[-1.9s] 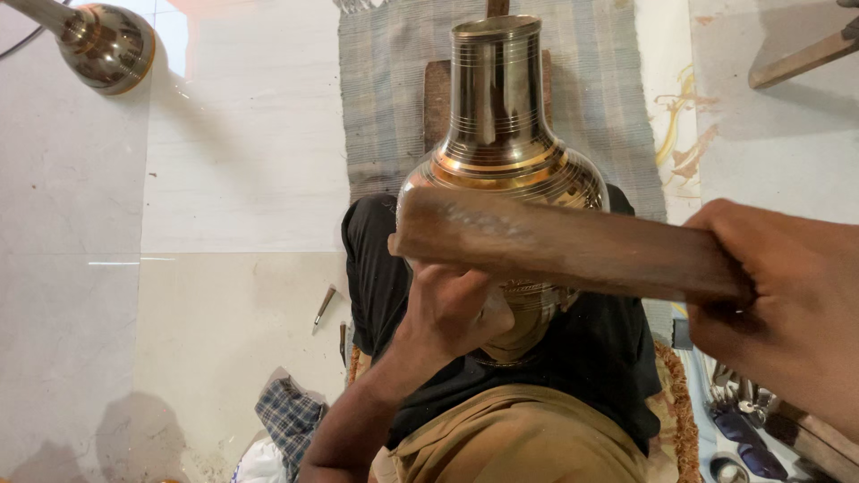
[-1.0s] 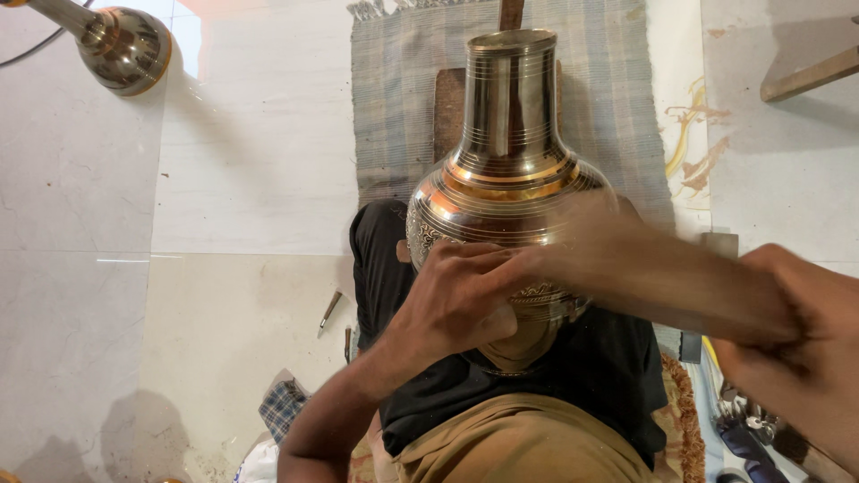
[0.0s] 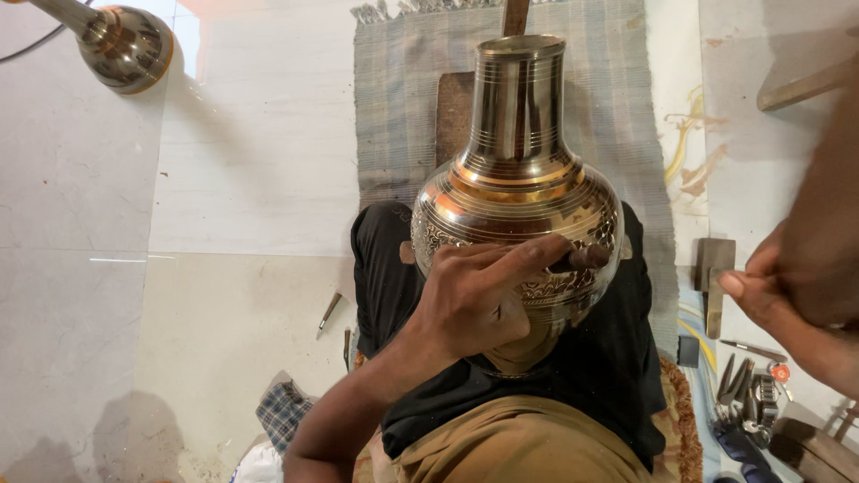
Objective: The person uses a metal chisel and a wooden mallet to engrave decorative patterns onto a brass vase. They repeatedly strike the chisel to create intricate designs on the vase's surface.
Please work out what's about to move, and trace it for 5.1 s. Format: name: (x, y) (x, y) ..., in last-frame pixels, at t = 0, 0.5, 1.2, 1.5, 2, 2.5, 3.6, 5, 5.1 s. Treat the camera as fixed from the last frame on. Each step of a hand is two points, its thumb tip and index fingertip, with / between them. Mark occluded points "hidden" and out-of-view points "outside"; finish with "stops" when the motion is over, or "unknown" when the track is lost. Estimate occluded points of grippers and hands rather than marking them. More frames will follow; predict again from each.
wooden mallet stick: (829, 221) (662, 284) (789, 406) (731, 359) (789, 421) (721, 363) (765, 428) (669, 351) (687, 347)
dark-handled metal chisel: (580, 259) (594, 224) (615, 301) (612, 302) (613, 315) (618, 323) (615, 342) (619, 305) (622, 298)
wide-necked engraved brass vase: (518, 208) (517, 196) (511, 193) (509, 192) (511, 196) (512, 196) (515, 211) stops
left hand: (506, 282)/(559, 240) (534, 262)/(582, 222) (543, 267)/(620, 276) (546, 270)/(620, 282) (551, 272)/(629, 295) (556, 278)/(630, 304) (569, 297)/(629, 326) (558, 282)/(632, 289) (549, 274)/(621, 279)
right hand: (744, 301)/(759, 295) (601, 359)/(616, 347) (698, 361)/(710, 380) (684, 379)/(706, 410) (680, 384)/(690, 393) (680, 379)/(689, 392) (671, 379)/(673, 395) (630, 380)/(642, 376) (618, 376)/(631, 376)

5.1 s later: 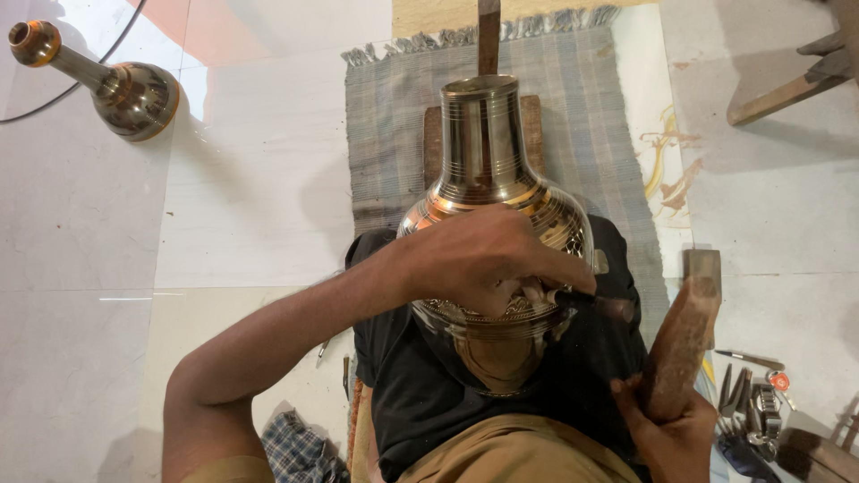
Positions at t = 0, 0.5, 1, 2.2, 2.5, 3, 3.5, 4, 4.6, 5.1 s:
wooden mallet stick: (678, 352) (766, 403) (672, 329) (700, 362) (718, 376) (717, 364) (644, 339) (622, 279) (638, 251) (603, 255)
dark-handled metal chisel: (593, 303) (586, 302) (587, 291) (585, 304) (585, 305) (584, 309) (533, 215) (543, 256) stops
wide-necked engraved brass vase: (493, 225) (489, 227) (490, 225) (488, 223) (485, 224) (485, 225) (490, 231) (498, 232) stops
left hand: (525, 285)/(590, 285) (518, 285)/(582, 282) (512, 282)/(591, 273) (501, 285)/(588, 286) (511, 284)/(589, 285) (523, 284)/(588, 290) (519, 239)/(541, 201) (492, 291)/(523, 236) stops
right hand: (614, 385)/(626, 384) (643, 379)/(669, 379) (624, 379)/(640, 368) (646, 364)/(661, 371) (635, 371)/(656, 363) (638, 371)/(656, 353) (621, 380)/(634, 371) (632, 349)/(647, 275) (715, 320)/(700, 226) (698, 327)/(673, 234)

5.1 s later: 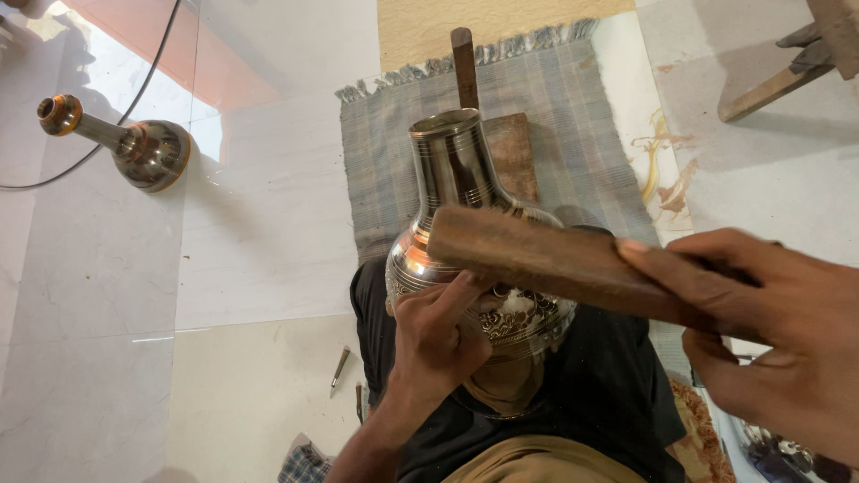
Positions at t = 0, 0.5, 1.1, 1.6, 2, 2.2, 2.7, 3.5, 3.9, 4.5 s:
wooden mallet stick: (584, 268) (640, 232) (642, 254) (679, 272) (696, 291) (744, 227) (710, 249) (774, 268) (761, 276) (724, 316)
dark-handled metal chisel: (514, 276) (518, 277) (527, 281) (533, 288) (536, 290) (524, 261) (536, 267) (548, 278) (557, 277) (558, 287)
wide-necked engraved brass vase: (476, 260) (479, 257) (477, 259) (477, 262) (475, 262) (476, 261) (480, 255) (460, 247) (462, 240) (460, 238)
left hand: (471, 319)/(492, 258) (461, 319)/(501, 257) (464, 320)/(507, 264) (466, 324)/(514, 271) (468, 307)/(522, 274) (473, 279)/(506, 251) (473, 296)/(514, 256) (504, 300)/(540, 263) (502, 293)/(547, 258) (496, 297)/(555, 265)
right hand: (688, 338)/(651, 243) (690, 339)/(661, 244) (689, 350)/(661, 260) (703, 350)/(702, 261) (715, 361)/(714, 279) (730, 342)/(727, 271) (751, 330)/(706, 235) (714, 359)/(724, 290) (711, 354)/(726, 296) (741, 353)/(752, 308)

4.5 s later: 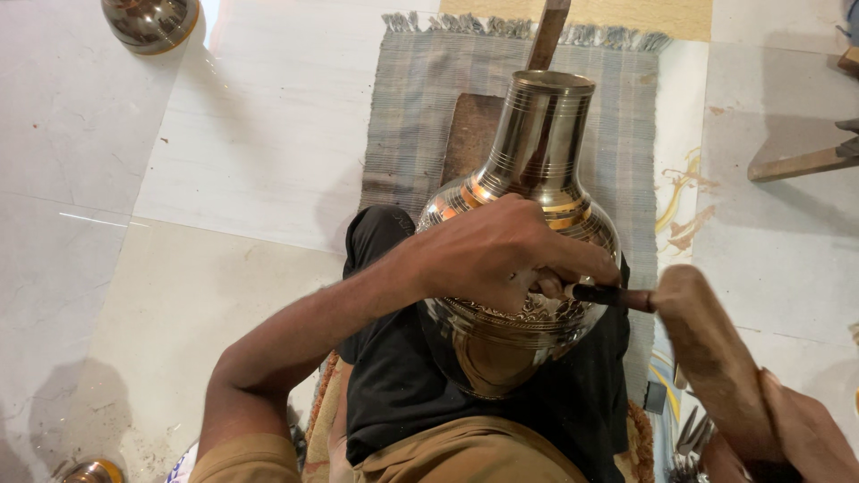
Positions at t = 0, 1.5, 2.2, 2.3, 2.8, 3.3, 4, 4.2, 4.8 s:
wooden mallet stick: (718, 369) (716, 381) (699, 378) (693, 375) (766, 399) (708, 373) (791, 417) (777, 412) (751, 429)
dark-handled metal chisel: (611, 297) (626, 299) (616, 302) (622, 289) (623, 289) (632, 292) (633, 303) (631, 307) (633, 322)
left hand: (535, 288)/(622, 274) (567, 289)/(635, 281) (543, 289)/(625, 287) (547, 275)/(634, 275) (562, 275)/(631, 273) (564, 276)/(632, 278) (569, 285)/(641, 285) (571, 286)/(638, 290) (576, 295)/(642, 309)
right hand: (722, 405)/(747, 369) (694, 411)/(711, 398) (707, 417)/(730, 392) (693, 416)/(723, 382) (679, 419)/(728, 377) (687, 421)/(738, 381) (693, 428)/(733, 392) (690, 428)/(722, 396) (700, 426)/(705, 406)

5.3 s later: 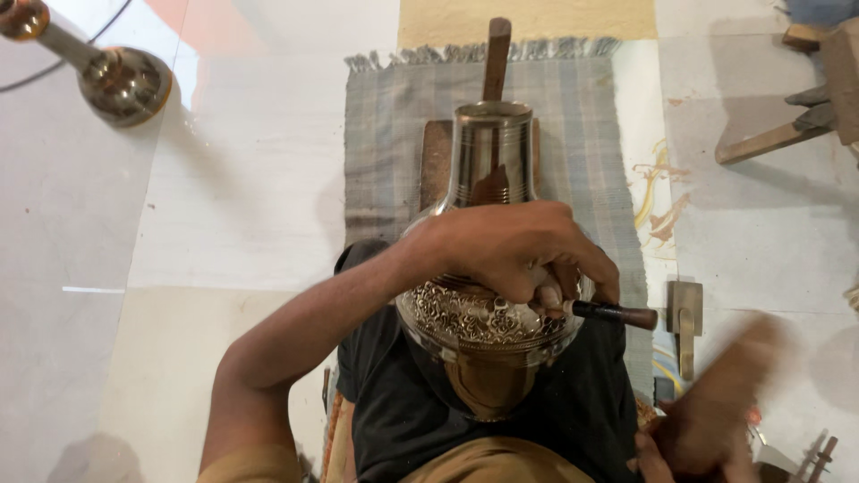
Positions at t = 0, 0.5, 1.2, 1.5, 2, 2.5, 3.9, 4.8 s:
wooden mallet stick: (718, 392) (661, 382) (655, 384) (656, 350) (732, 362) (775, 394) (750, 451) (652, 353)
dark-handled metal chisel: (609, 313) (597, 312) (602, 281) (604, 306) (606, 310) (606, 318) (605, 349) (600, 321)
left hand: (555, 297)/(618, 298) (532, 287)/(601, 289) (536, 275)/(595, 266) (557, 297)/(615, 292) (556, 295)/(610, 290) (555, 301)/(612, 297) (555, 316)/(617, 330) (550, 300)/(606, 304)
right hand: (693, 404)/(679, 401) (643, 424)/(682, 396) (564, 438)/(599, 387) (606, 410)/(627, 395) (653, 401)/(669, 391) (646, 401)/(662, 400) (616, 405)/(629, 412) (607, 406)/(622, 401)

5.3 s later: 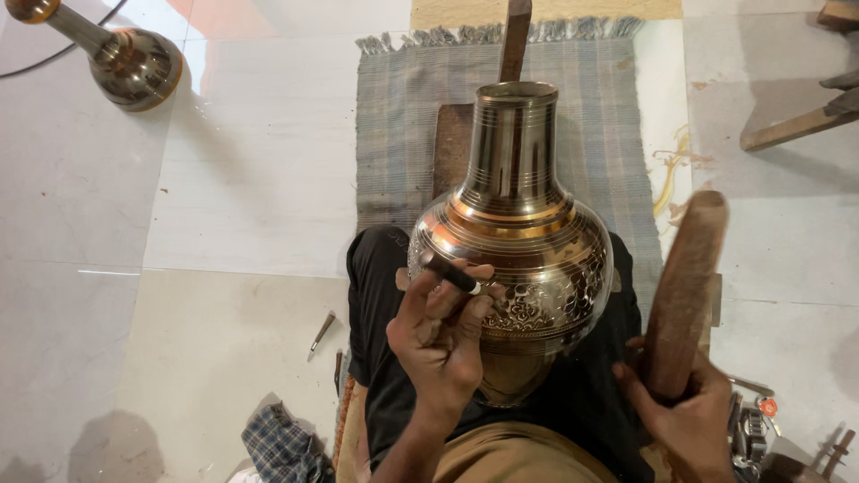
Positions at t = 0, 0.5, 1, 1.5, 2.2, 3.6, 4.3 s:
wooden mallet stick: (682, 295) (548, 274) (503, 284) (490, 272) (502, 272) (548, 264) (554, 252)
dark-handled metal chisel: (454, 275) (478, 301) hidden hidden hidden hidden hidden
left hand: (480, 296)/(463, 262) (473, 310)/(470, 282) (475, 318)/(479, 292) (486, 318)/(484, 287) (482, 312)/(485, 280) (479, 319)/(494, 276) (478, 300)/(493, 261)
right hand: (620, 372)/(636, 351) (653, 344)/(644, 267) (671, 319)/(641, 252) (667, 314)/(653, 262) (695, 338)/(670, 276) (714, 328)/(689, 285) (706, 289)/(685, 250)

